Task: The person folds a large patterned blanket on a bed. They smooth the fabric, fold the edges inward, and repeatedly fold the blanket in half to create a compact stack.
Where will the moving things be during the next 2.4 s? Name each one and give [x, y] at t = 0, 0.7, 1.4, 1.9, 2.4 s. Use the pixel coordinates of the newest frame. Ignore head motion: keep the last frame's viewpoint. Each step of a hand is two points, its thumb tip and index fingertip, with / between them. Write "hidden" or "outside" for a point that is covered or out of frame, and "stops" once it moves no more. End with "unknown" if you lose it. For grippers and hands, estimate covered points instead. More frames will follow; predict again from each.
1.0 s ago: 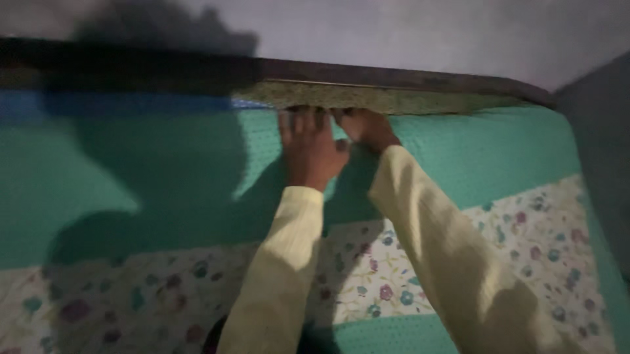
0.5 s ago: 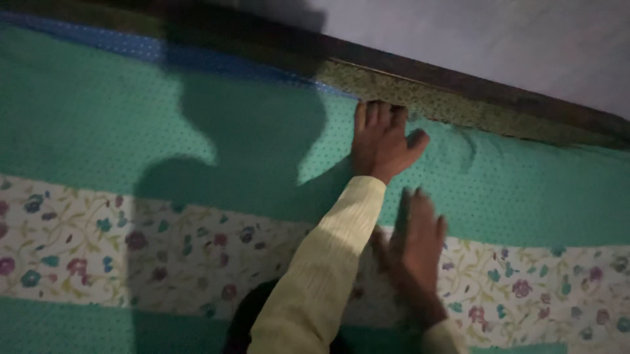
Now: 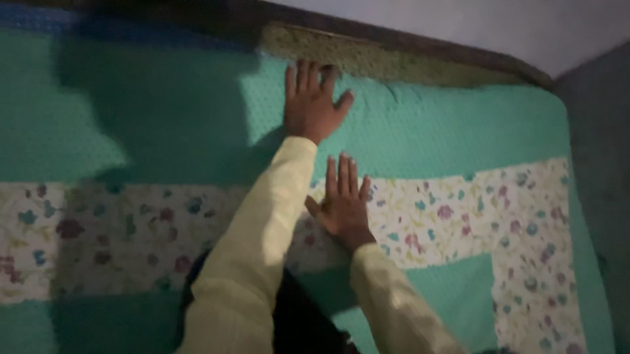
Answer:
left hand: [349, 92]/[334, 63] [318, 234]/[312, 209] [391, 244]/[367, 200] [117, 230]/[81, 177] [25, 265]/outside
right hand: [306, 199]/[333, 158] [310, 269]/[328, 233] [356, 288]/[381, 232] [167, 283]/[183, 210] [144, 193]/[125, 121]

